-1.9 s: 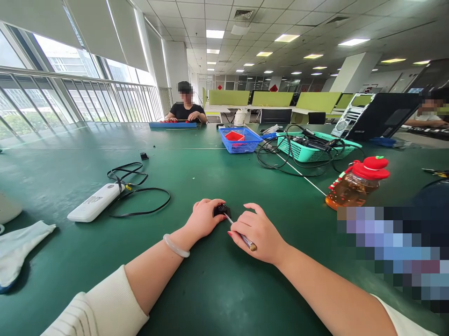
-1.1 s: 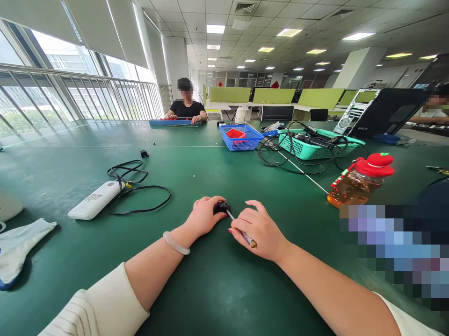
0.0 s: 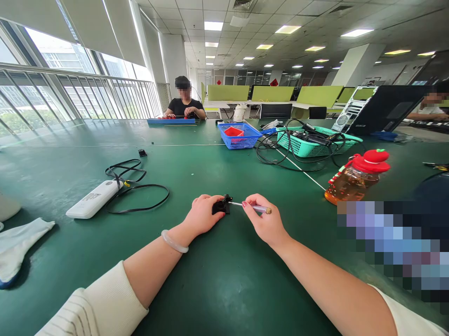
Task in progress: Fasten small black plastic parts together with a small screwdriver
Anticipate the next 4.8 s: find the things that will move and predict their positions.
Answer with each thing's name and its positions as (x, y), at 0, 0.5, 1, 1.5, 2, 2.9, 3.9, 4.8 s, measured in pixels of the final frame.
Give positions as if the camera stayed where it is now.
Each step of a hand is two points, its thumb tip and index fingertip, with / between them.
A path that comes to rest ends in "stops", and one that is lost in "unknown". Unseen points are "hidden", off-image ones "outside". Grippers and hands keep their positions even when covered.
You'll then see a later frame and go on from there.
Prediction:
small silver screwdriver: (253, 207) (247, 213) (246, 214) (251, 217) (256, 211) (248, 206) (256, 208) (253, 211)
small black plastic assembly: (222, 205) (221, 204) (222, 206) (224, 209) (225, 205) (215, 203) (168, 258) hidden
left hand: (222, 213)/(224, 199) (223, 213)/(224, 199) (223, 215)/(226, 196) (227, 219)/(229, 200) (222, 203)/(229, 194) (217, 205)/(217, 201) (177, 259)/(180, 254) unknown
right hand: (243, 202)/(246, 209) (237, 210)/(240, 218) (238, 209)/(239, 219) (241, 212)/(241, 220) (248, 205)/(246, 213) (240, 204)/(239, 208) (250, 201)/(247, 213) (246, 203)/(245, 215)

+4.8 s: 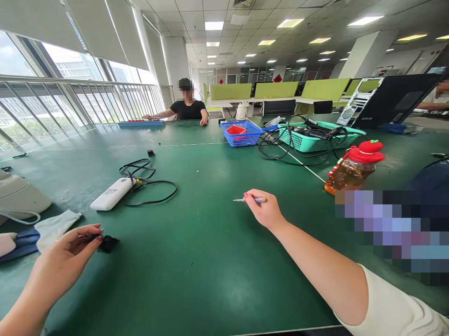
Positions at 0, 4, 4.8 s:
small black plastic assembly: hidden (126, 234) (222, 197)
right hand: (246, 193)/(246, 204) (243, 195)/(243, 204) (239, 202)/(240, 206)

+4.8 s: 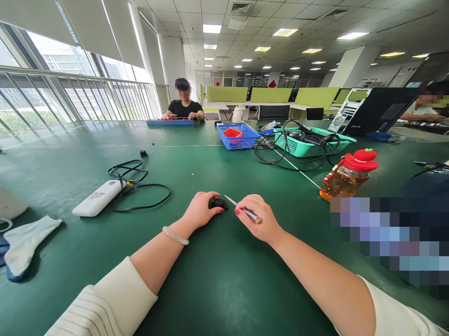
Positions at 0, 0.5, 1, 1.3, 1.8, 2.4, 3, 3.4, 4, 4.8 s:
small silver screwdriver: (245, 211) (239, 222) (235, 228) (237, 224) (237, 220) (247, 201) (249, 200) (249, 200) (250, 198) (239, 218)
small black plastic assembly: (218, 203) (218, 204) (219, 205) (219, 204) (217, 203) (218, 204) (225, 216) (226, 220) (226, 219) (216, 203)
left hand: (221, 210)/(220, 197) (221, 209)/(222, 201) (218, 208)/(221, 201) (219, 208)/(222, 200) (219, 208)/(221, 197) (219, 208)/(222, 200) (228, 221)/(233, 211) (227, 226)/(235, 216) (228, 224)/(235, 213) (219, 207)/(220, 200)
right hand: (236, 210)/(237, 215) (230, 221)/(233, 226) (226, 229)/(229, 229) (229, 221)/(230, 225) (229, 219)/(232, 222) (239, 199)/(240, 201) (245, 194)/(248, 196) (245, 193)/(248, 195) (245, 193)/(249, 195) (232, 220)/(233, 221)

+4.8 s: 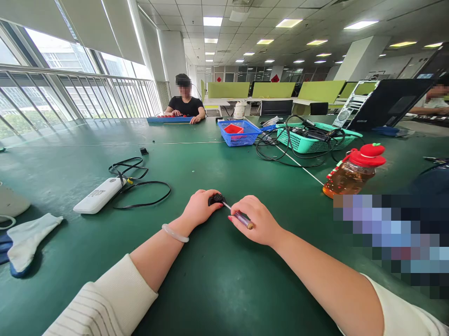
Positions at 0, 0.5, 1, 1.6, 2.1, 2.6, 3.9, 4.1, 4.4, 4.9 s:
small silver screwdriver: (239, 216) (243, 217) (247, 204) (245, 205) (245, 210) (245, 216) (245, 206) (241, 209) (241, 212) (246, 199)
right hand: (232, 217)/(233, 219) (234, 215)/(233, 220) (239, 202)/(238, 207) (236, 203)/(236, 209) (236, 204)/(237, 215) (232, 213)/(237, 224) (234, 206)/(238, 207) (231, 211)/(234, 205) (236, 213)/(236, 217) (241, 201)/(240, 199)

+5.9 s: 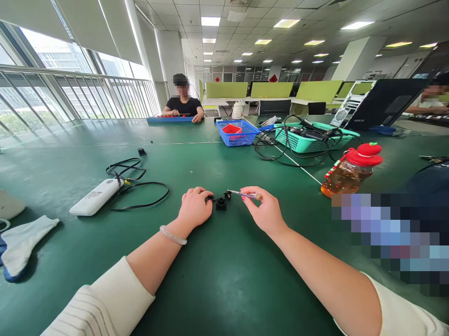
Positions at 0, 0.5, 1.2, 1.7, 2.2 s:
small black plastic assembly: (221, 203) (220, 204) (219, 201) (222, 208) (215, 217)
left hand: (209, 199)/(213, 196) (223, 207)/(225, 198) (224, 209)/(223, 191) (231, 213)/(229, 204) (219, 221)/(221, 218)

